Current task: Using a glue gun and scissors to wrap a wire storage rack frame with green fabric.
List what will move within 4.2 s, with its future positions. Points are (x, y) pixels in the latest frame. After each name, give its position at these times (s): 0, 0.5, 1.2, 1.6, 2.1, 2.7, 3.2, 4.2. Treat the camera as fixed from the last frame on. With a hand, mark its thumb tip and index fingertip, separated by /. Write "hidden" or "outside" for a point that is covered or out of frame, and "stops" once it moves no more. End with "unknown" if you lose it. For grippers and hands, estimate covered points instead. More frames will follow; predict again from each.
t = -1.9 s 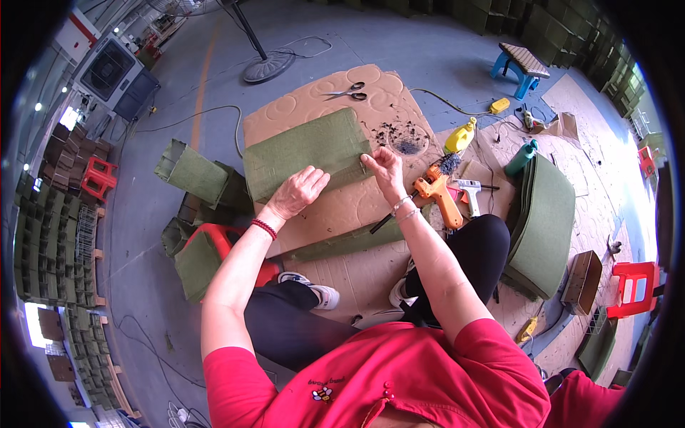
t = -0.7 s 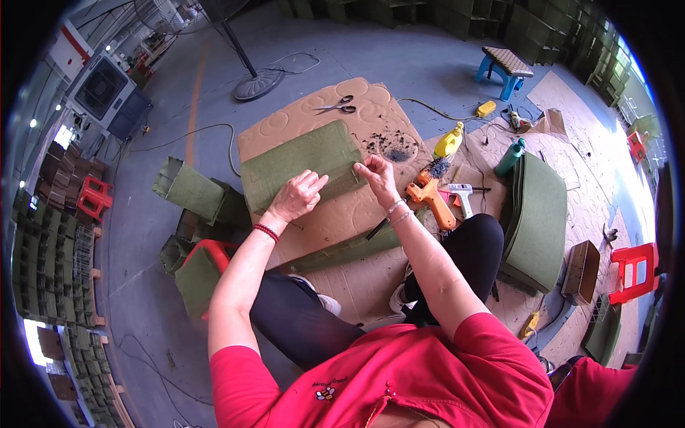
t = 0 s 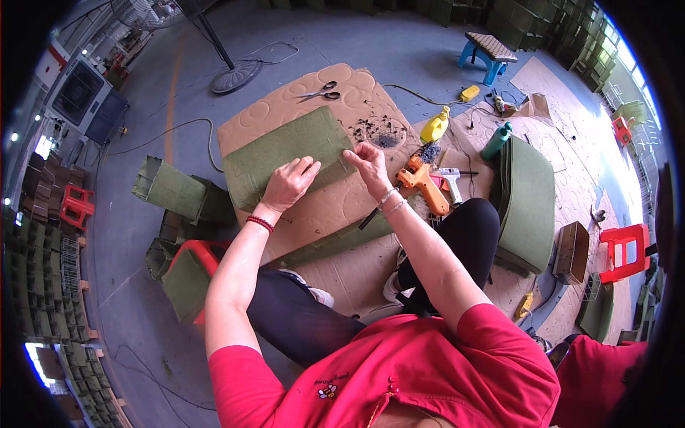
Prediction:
orange glue gun: (421, 179) (421, 179) (417, 175) (416, 170) (430, 182) (357, 202) (347, 201) (359, 197)
left hand: (314, 174)/(317, 164) (312, 176)/(318, 168) (313, 175)/(318, 166) (314, 170)/(316, 164) (300, 152)/(302, 150) (291, 146)/(293, 144) stops
right hand: (344, 153)/(352, 156) (346, 153)/(352, 157) (417, 184)/(425, 170) (428, 188)/(435, 163) (424, 190)/(418, 177) (351, 211)/(340, 210) (338, 213)/(331, 209) (352, 207)/(345, 204)

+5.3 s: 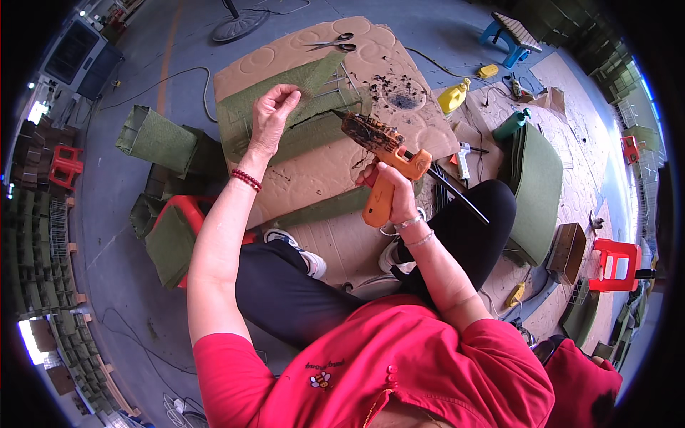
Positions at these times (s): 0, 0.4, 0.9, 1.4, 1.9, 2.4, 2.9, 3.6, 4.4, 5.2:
orange glue gun: (391, 155) (396, 154) (403, 153) (411, 152) (412, 152) (405, 152) (413, 153) (381, 156) (374, 157) (352, 158)
right hand: (381, 165)/(371, 162) (386, 164)/(376, 161) (394, 162)/(386, 159) (401, 160)/(392, 159) (403, 161)/(394, 158) (396, 162)/(388, 160) (405, 161)/(396, 159) (375, 169)/(365, 168) (369, 169)/(359, 169) (347, 174)/(339, 172)

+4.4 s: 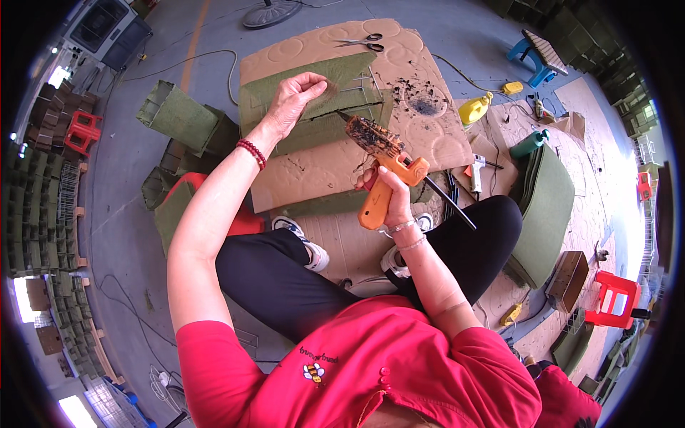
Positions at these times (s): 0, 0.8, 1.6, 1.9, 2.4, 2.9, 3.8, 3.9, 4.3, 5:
orange glue gun: (389, 157) (367, 156) (354, 155) (355, 156) (358, 156) (348, 154) (339, 154) (338, 154) (331, 154) (319, 159)
left hand: (324, 85)/(328, 83) (321, 79)/(323, 77) (321, 77)/(323, 76) (319, 76)/(322, 76) (319, 76)/(322, 75) (315, 73)/(318, 70) (314, 69)/(316, 66) (313, 68)/(315, 65) (312, 67)/(314, 63) (300, 64)/(303, 58)
right hand: (381, 169)/(372, 168) (360, 171)/(353, 168) (346, 169)/(341, 168) (347, 171)/(341, 170) (350, 172)/(345, 169) (341, 170)/(335, 170) (331, 169)/(324, 169) (330, 169)/(323, 168) (322, 170)/(317, 168) (309, 170)/(305, 171)

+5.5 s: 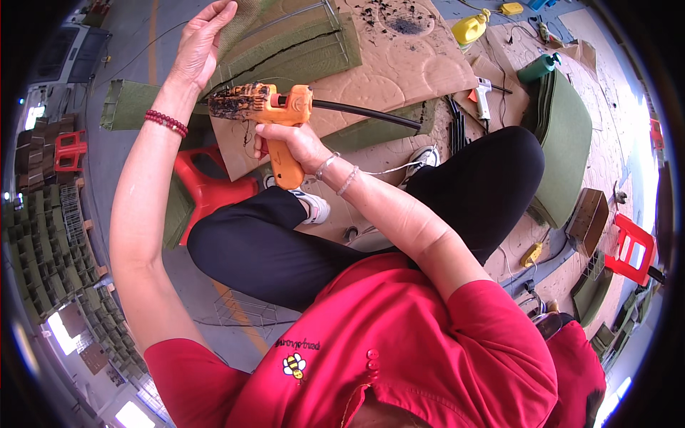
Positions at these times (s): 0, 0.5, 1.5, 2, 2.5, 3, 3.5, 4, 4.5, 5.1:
wire rack frame wrapped in green fabric: (276, 45) (276, 45) (275, 48) (273, 47) (277, 47) (273, 49) (273, 48) (270, 49) (269, 51) (261, 51)
orange glue gun: (271, 111) (267, 113) (280, 112) (287, 110) (281, 110) (287, 109) (299, 106) (307, 105) (339, 102) (439, 57)
left hand: (225, 11)/(229, 4) (224, 12)/(227, 5) (224, 12)/(228, 5) (224, 12)/(228, 4) (227, 10)/(230, 4) (224, 12)/(228, 5) (226, 11)/(229, 4) (228, 12)/(231, 5) (242, 17)/(246, 12) (268, 36)/(273, 31)
right hand: (260, 128)/(256, 128) (255, 132)/(253, 129) (269, 127)/(264, 130) (276, 125)/(274, 128) (270, 126)/(266, 129) (277, 126)/(273, 128) (288, 122)/(284, 126) (297, 120)/(292, 122) (332, 118)/(324, 117) (421, 67)/(442, 66)

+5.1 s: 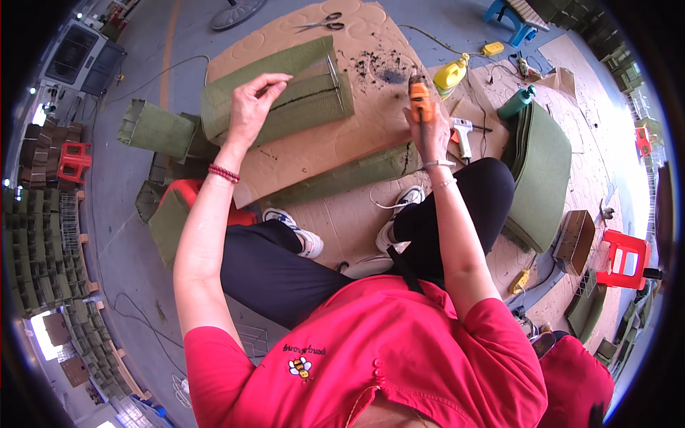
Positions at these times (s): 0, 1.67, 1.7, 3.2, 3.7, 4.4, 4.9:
left hand: (285, 82)/(288, 78) (312, 92)/(324, 76) (312, 90)/(324, 75) (321, 114)/(329, 98) stops
right hand: (407, 113)/(425, 110) (341, 76)/(342, 80) (340, 76)/(341, 80) (351, 65)/(347, 79) (337, 94)/(341, 100) stops

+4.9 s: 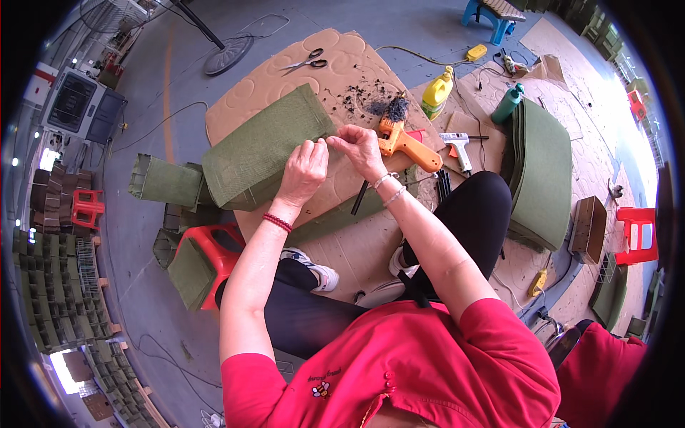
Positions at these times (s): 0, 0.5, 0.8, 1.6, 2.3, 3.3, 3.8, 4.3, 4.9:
left hand: (319, 155)/(320, 142) (321, 154)/(321, 146) (323, 155)/(323, 149) (307, 148)/(316, 154) (308, 148)/(320, 158) (296, 156)/(312, 165) (273, 166)/(297, 179) (275, 170)/(296, 176) (262, 177)/(291, 184)
right hand: (329, 139)/(335, 141) (322, 113)/(324, 99) (309, 113)/(309, 92) (310, 111)/(309, 93) (287, 123)/(280, 95) (287, 126)/(278, 101) (273, 132)/(265, 109) (273, 130)/(268, 108) unknown

